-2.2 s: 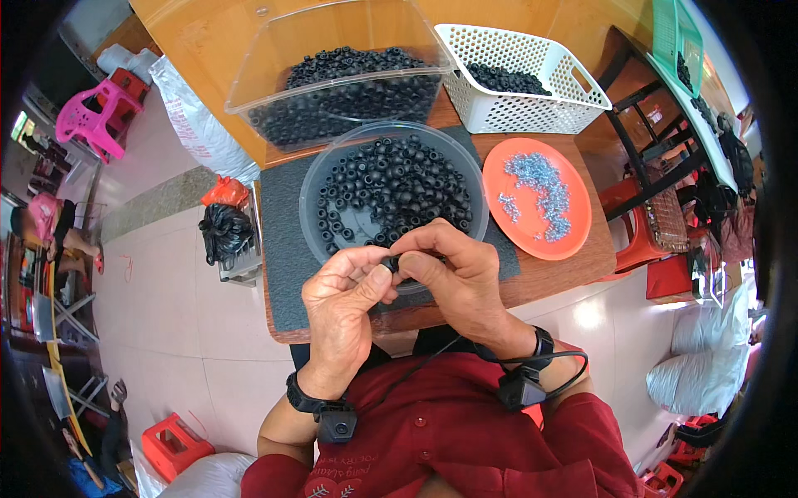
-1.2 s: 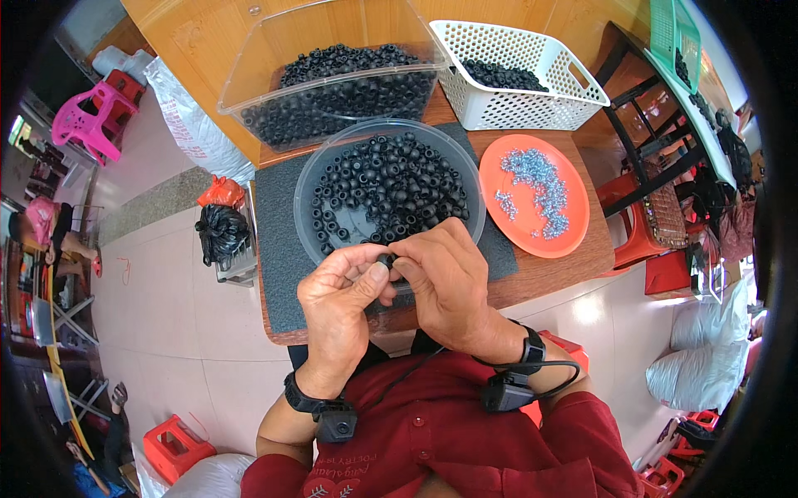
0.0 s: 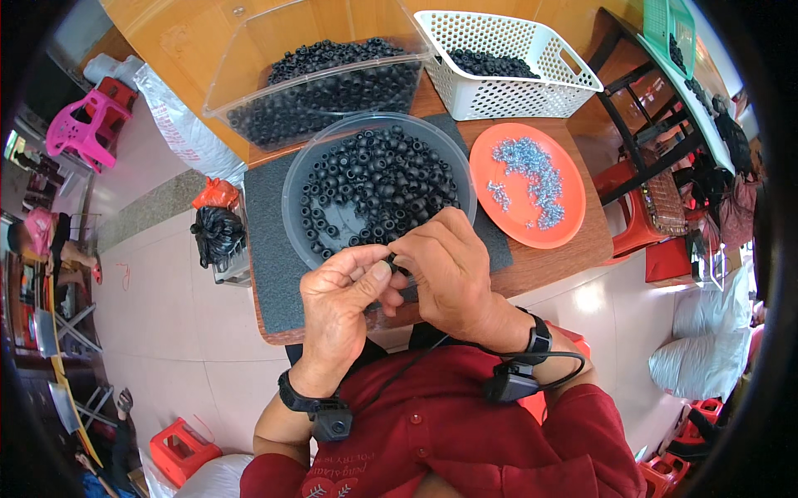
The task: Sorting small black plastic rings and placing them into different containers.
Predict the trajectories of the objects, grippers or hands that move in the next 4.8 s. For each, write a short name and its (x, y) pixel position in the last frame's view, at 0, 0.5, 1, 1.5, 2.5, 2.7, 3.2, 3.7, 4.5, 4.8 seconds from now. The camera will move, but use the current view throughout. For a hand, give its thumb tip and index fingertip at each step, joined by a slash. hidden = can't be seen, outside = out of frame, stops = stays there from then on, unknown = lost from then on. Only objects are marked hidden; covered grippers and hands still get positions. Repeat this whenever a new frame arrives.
black plastic ring bead: (390, 261) (396, 262) (397, 261) (399, 265) (513, 43) (522, 23) hidden hidden hidden hidden
left hand: (385, 264)/(390, 251) (384, 263)/(391, 259) (380, 256)/(394, 254) (385, 265)/(404, 262) (339, 227)/(339, 209) (344, 225)/(346, 206) (346, 235)/(351, 219) (335, 232)/(341, 216) (346, 226)/(346, 216) (369, 240)/(372, 225)
right hand: (403, 271)/(402, 249) (405, 278)/(400, 252) (393, 277)/(403, 246) (404, 287)/(404, 250) (503, 52)/(518, 57) (503, 27)/(525, 28) (499, 83)/(508, 74) (513, 174)/(517, 160) (485, 224)/(487, 211) (419, 240)/(424, 218)

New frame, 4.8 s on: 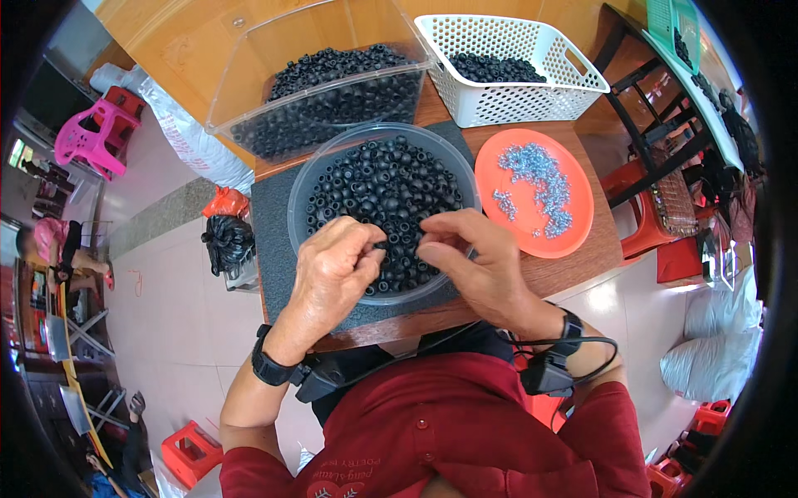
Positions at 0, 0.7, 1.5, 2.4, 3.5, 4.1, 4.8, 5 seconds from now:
black plastic ring bead: hidden hidden hidden (402, 274) (365, 245) (348, 233) stops
left hand: (373, 253)/(376, 239) (348, 232)/(352, 216) (353, 230)/(349, 227) (404, 285)/(396, 260) (346, 247)/(373, 246) (331, 222)/(351, 232) stops
right hand: (422, 254)/(427, 232) (431, 237)/(435, 223) (433, 243)/(437, 230) (379, 213)/(372, 206) (365, 307)/(357, 275) (548, 231)/(544, 226) (527, 225)/(527, 221) (542, 208)/(540, 202)

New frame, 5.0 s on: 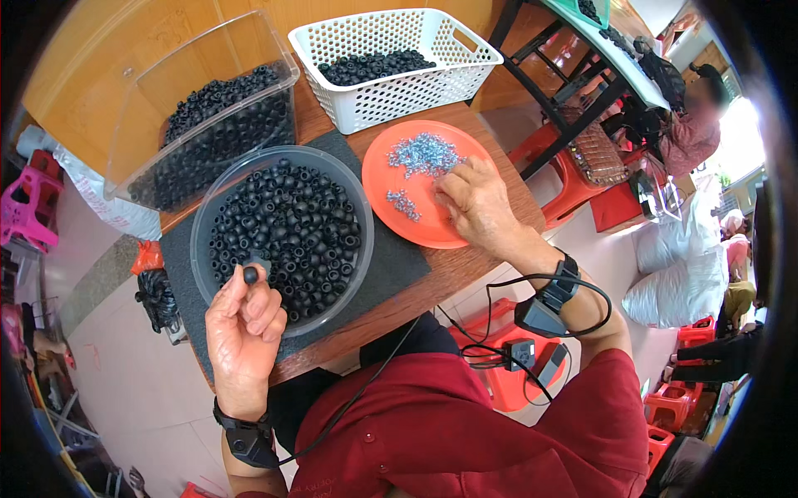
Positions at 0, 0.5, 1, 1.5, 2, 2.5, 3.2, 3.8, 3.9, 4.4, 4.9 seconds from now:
black plastic ring bead: (251, 275) (253, 276) (255, 278) (279, 287) (288, 294) (291, 298) (283, 293) (259, 267) (259, 267) (250, 272) (249, 280)
small black plastic insert: hidden hidden hidden hidden hidden (262, 331) (261, 313) (261, 297) (261, 297) (265, 305) (269, 314)
tiny metal spring: hidden hidden hidden (339, 254) (289, 286) hidden hidden hidden hidden hidden hidden
right hand: (446, 197)/(441, 192) (453, 210)/(450, 206) (443, 207)/(447, 207) (354, 259)/(350, 247) (305, 286)/(297, 276) (308, 299)/(302, 289) (317, 299)/(289, 290) (295, 302)/(272, 286) (293, 304)/(269, 288) (273, 307)/(264, 294) (280, 314)/(267, 303)

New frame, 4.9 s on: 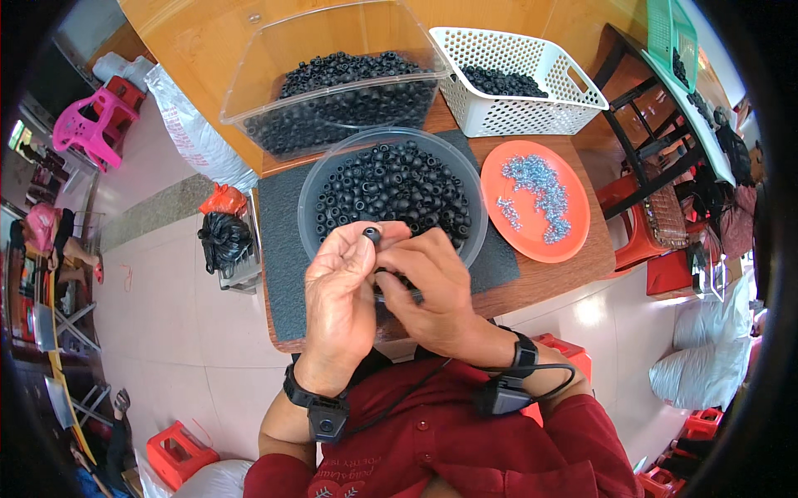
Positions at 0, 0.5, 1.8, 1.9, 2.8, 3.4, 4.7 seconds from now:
black plastic ring bead: (372, 235) (389, 257) (395, 264) (396, 264) (406, 271) (407, 269) (415, 269)
small black plastic insert: (380, 273) (401, 254) hidden hidden hidden hidden hidden
left hand: (362, 236)/(378, 226) (386, 262)/(389, 243) (395, 268)/(398, 254) (395, 269)/(398, 255) (404, 275)/(408, 261) (403, 272)/(408, 258) (400, 257)/(407, 255)
right hand: (388, 276)/(384, 261) (410, 266)/(407, 248) (415, 264)/(413, 256) (415, 265)/(413, 257) (422, 272)/(421, 265) (423, 269)/(418, 261) (409, 279)/(418, 244)

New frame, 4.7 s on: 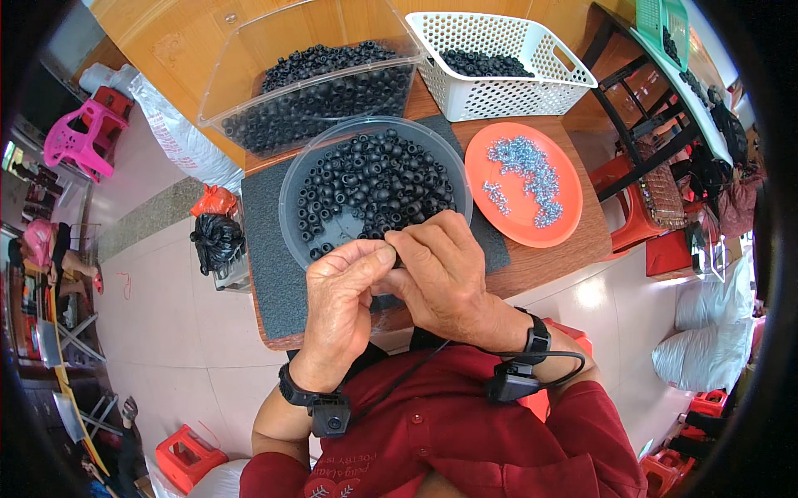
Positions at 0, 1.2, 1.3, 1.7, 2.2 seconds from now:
black plastic ring bead: (398, 260) (494, 115) (503, 72) hidden hidden
left hand: (381, 249)/(389, 246) (310, 254)/(327, 247) (302, 255)/(319, 248) (333, 262)/(349, 249) (471, 318)/(469, 285)
right hand: (393, 271)/(398, 235) (484, 126)/(492, 111) (494, 82)/(503, 77) (485, 54)/(500, 37) (419, 406)/(416, 266)

